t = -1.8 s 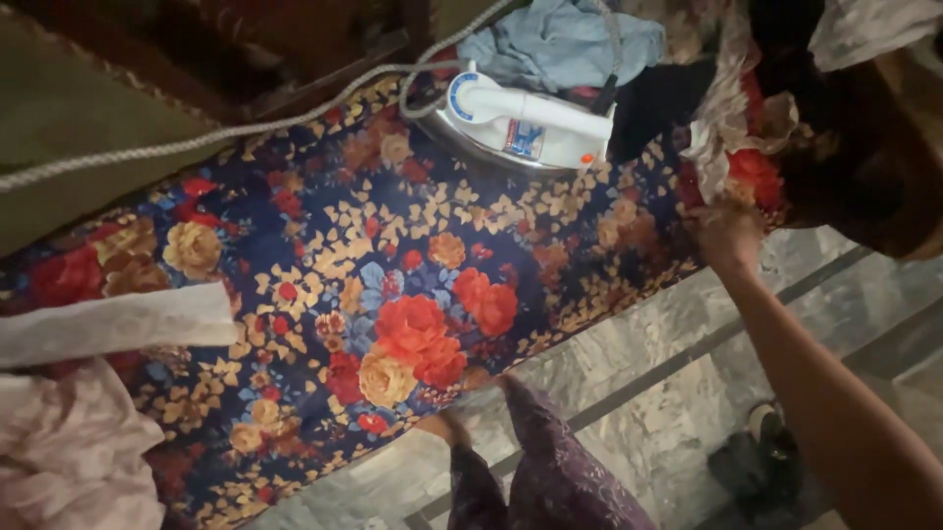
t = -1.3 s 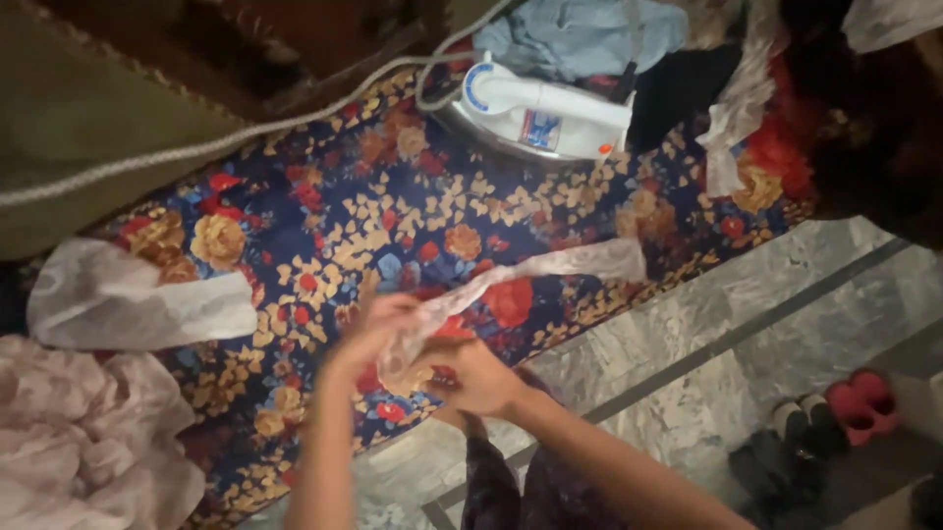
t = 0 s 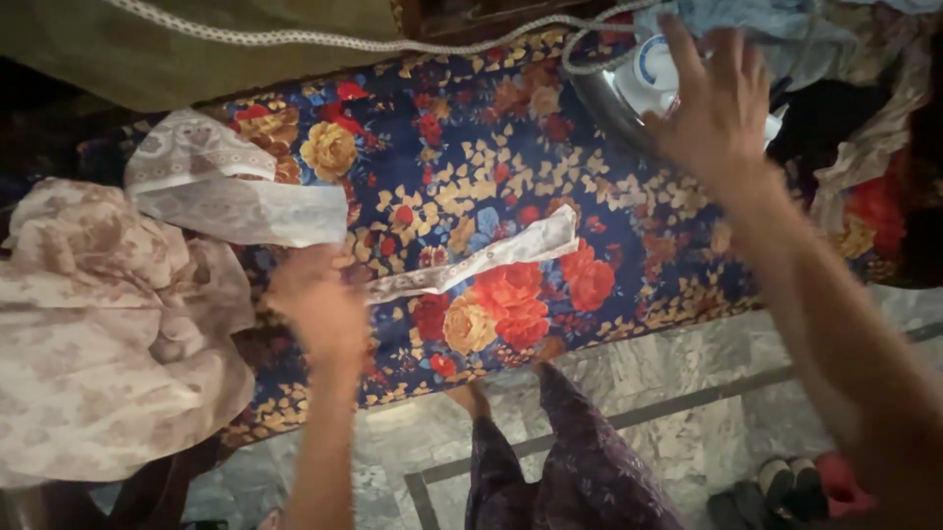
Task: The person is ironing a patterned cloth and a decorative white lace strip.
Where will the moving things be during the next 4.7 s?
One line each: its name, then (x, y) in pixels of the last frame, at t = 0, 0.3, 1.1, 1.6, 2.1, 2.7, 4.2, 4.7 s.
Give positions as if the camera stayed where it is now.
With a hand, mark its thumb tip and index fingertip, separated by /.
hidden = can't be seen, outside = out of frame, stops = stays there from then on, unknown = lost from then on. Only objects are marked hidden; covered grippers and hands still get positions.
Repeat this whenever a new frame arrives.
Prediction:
white and blue electric iron: (670, 96) (674, 134) (597, 216) (495, 231) (393, 276) (445, 257) (516, 190) (608, 213)
white lace strip: (442, 274) (419, 288) (442, 253) (366, 296) (481, 233) (391, 274) stops
left hand: (359, 274)/(343, 257) (488, 258)/(471, 229) (401, 268)/(401, 248) (320, 319)/(305, 314) (277, 326)/(271, 329) (351, 372)/(344, 375) (646, 300)/(641, 266) (429, 330)/(424, 327)
right hand: (657, 106)/(670, 25) (631, 153)/(647, 92) (572, 266)/(548, 218) (487, 291)/(437, 253) (381, 322)/(330, 301) (435, 316)/(381, 275) (506, 251)/(443, 225) (578, 249)/(573, 200)

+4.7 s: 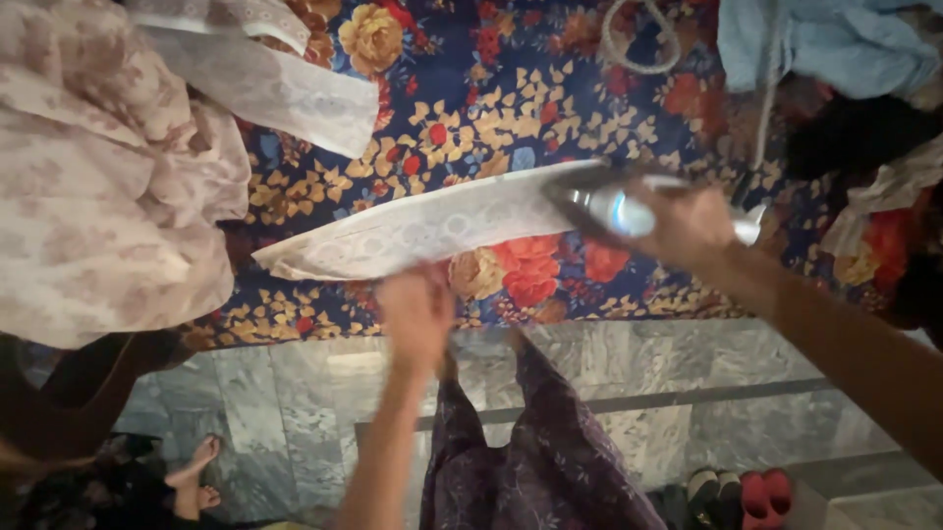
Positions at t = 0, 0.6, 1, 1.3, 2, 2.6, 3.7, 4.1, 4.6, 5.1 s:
white and blue electric iron: (651, 211) (658, 199) (622, 207) (560, 217) (360, 212) (373, 304) (568, 182) (597, 241) (640, 215) (544, 224)
white lace strip: (449, 224) (428, 233) (400, 238) (340, 261) (316, 272) (316, 272) (377, 219) (391, 218) (355, 241) (358, 224)
left hand: (441, 292)/(436, 288) (320, 273)/(272, 259) (310, 280)/(305, 276) (317, 291)/(300, 267) (310, 315)/(264, 291) (223, 374)/(186, 380) (346, 240)/(296, 210) (328, 238)/(283, 211) (326, 240)/(315, 245) (304, 224)/(290, 242)
right hand: (612, 240)/(619, 191) (647, 247)/(618, 200) (612, 251)/(584, 205) (544, 268)/(515, 224) (338, 272)/(295, 239) (372, 367)/(314, 328) (518, 220)/(524, 173) (592, 289)/(547, 251) (619, 261)/(595, 216) (518, 275)/(481, 226)

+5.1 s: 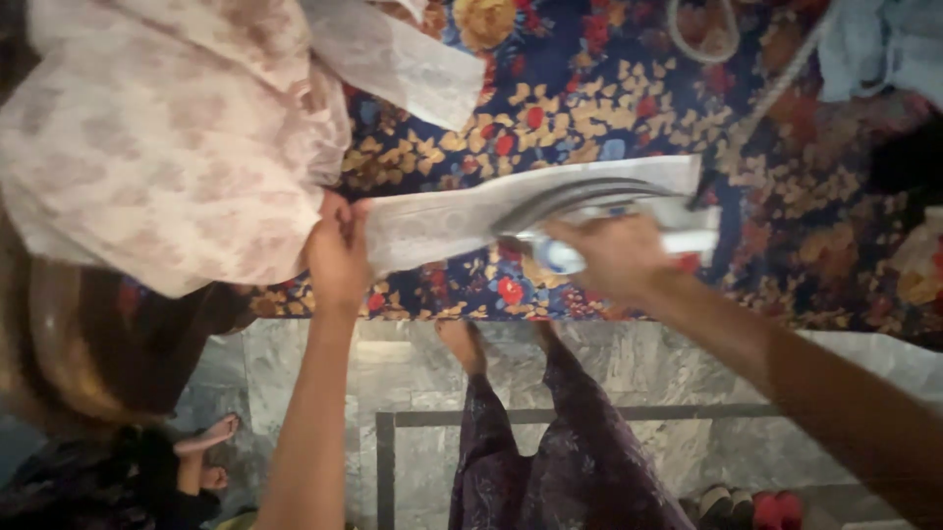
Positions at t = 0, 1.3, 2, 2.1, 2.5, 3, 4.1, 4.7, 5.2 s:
white and blue electric iron: (607, 228) (755, 211) (757, 203) (759, 210) (747, 214) (721, 216) (662, 216) (441, 207) (616, 226)
white lace strip: (501, 206) (506, 225) (508, 213) (510, 215) (501, 216) (511, 220) (506, 214) (554, 202) (554, 202)
left hand: (370, 206)/(353, 223) (571, 269)/(578, 248) (534, 254)/(529, 248) (505, 256)/(503, 255) (490, 246)/(488, 253) (491, 241)/(476, 241) (368, 244)/(358, 238) (302, 314)/(288, 331) (430, 226)/(410, 204)
right hand: (575, 277)/(541, 224) (721, 274)/(682, 226) (730, 272)/(687, 222) (730, 276)/(691, 223) (720, 273)/(683, 229) (686, 280)/(657, 240) (626, 281)/(592, 232) (383, 246)/(339, 192) (537, 269)/(529, 215)

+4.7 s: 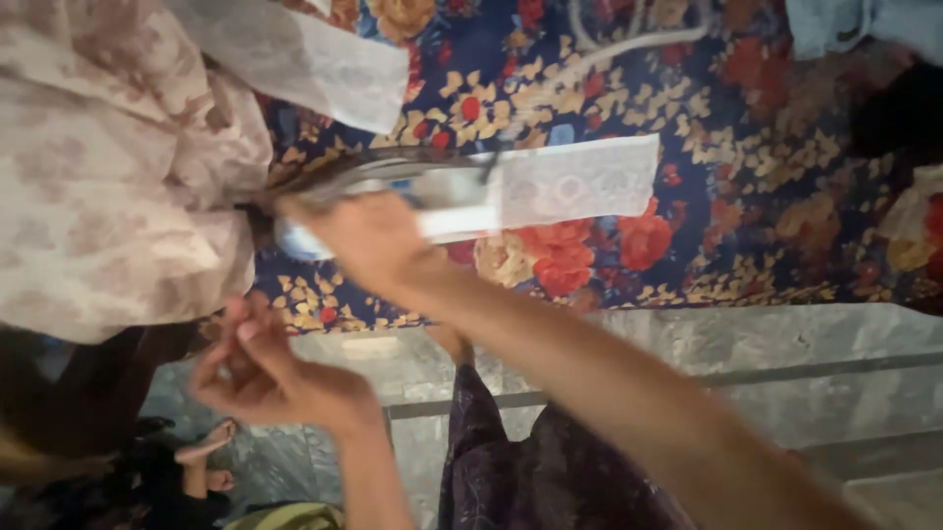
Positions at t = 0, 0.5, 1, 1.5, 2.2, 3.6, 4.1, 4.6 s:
white and blue electric iron: (380, 206) (564, 215) (852, 81) outside stops
white lace strip: (516, 188) (516, 188) (509, 190) (369, 38) (303, 15) stops
white lace strip with brown motifs: (914, 203) (914, 203) (914, 203) (914, 203) (596, 225) (503, 66) (595, 40) (533, 9)
crumpled white strip with embroidered edge: hidden hidden hidden hidden (578, 232) (441, 52) (422, 82) (422, 82)
left hand: (244, 324)/(234, 341) (381, 224)/(357, 203) (494, 171)/(495, 153) (480, 130)/(465, 90) (578, 211)/(573, 201) (475, 68)/outside (625, 63)/outside (255, 2)/outside
right hand: (343, 245)/(292, 194) (505, 257)/(493, 202) (784, 100)/(842, 40) (851, 153)/(852, 134) (618, 275)/(637, 228) (699, 65)/(717, 49) unknown

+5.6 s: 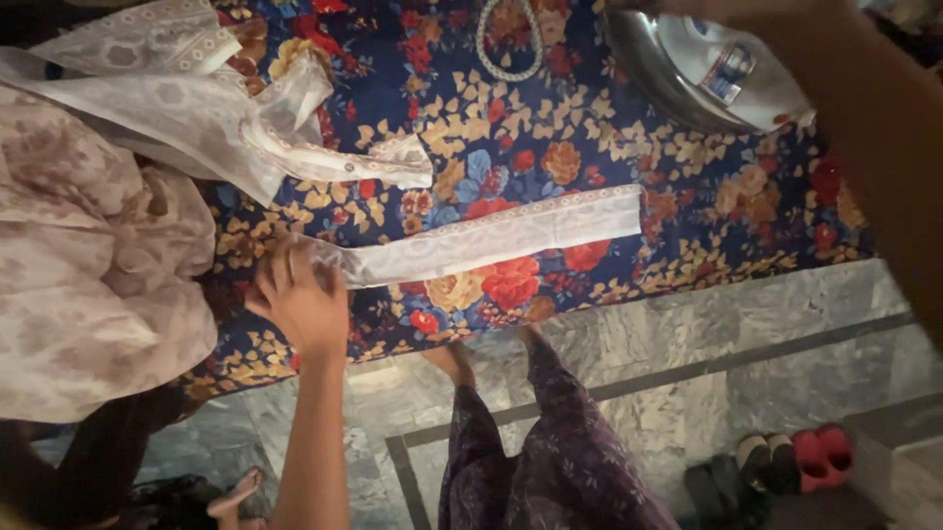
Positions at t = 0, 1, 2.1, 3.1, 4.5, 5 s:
white and blue electric iron: (715, 66) (671, 177) (549, 212) (303, 260) (616, 212) (370, 274)
white lace strip with brown motifs: (479, 240) (469, 243) (420, 256) (462, 227) (347, 289) (304, 300)
left hand: (330, 267)/(304, 243) (303, 251)/(290, 249) (282, 259)/(280, 260) (294, 370)/(279, 367) (302, 302)/(299, 304) (272, 325)/(264, 325)
right hand: (708, 36)/(704, 3) (649, 186)/(688, 146) (544, 250)/(540, 198) (297, 287)/(300, 256) (633, 243)/(624, 201) (396, 290)/(396, 250)

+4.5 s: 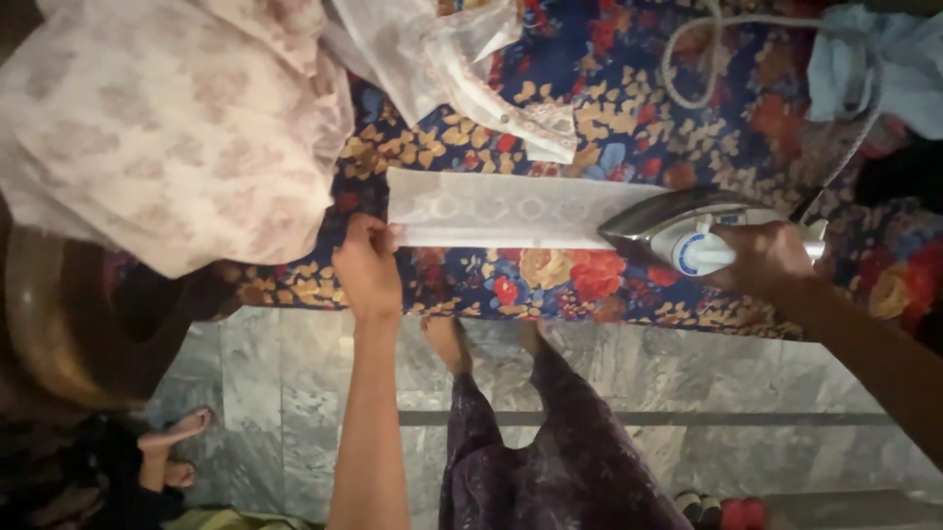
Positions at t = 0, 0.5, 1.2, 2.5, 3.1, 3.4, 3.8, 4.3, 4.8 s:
white and blue electric iron: (710, 240) (496, 217) (587, 233) (925, 129) (925, 129) (872, 120) (770, 251) (686, 242) (493, 216)
white lace strip with brown motifs: (553, 211) (590, 195) (590, 195) (639, 182) (595, 228) (581, 225) (581, 217) (545, 231) (621, 225)
left hand: (384, 229)/(382, 229) (350, 240)/(341, 238) (377, 229)/(362, 221) (409, 234)/(405, 225) (416, 250)/(396, 215) (404, 190)/(381, 179) (399, 182)/(387, 175) (389, 196)/(381, 193) (377, 184)/(366, 169)
right hand: (700, 275)/(706, 235) (485, 246)/(496, 209) (552, 278)/(569, 239) (773, 222)/(765, 218) (882, 173)/(931, 139) (819, 122)/(925, 87) (715, 302)/(739, 259) (646, 279)/(663, 250) (474, 238)/(480, 214)

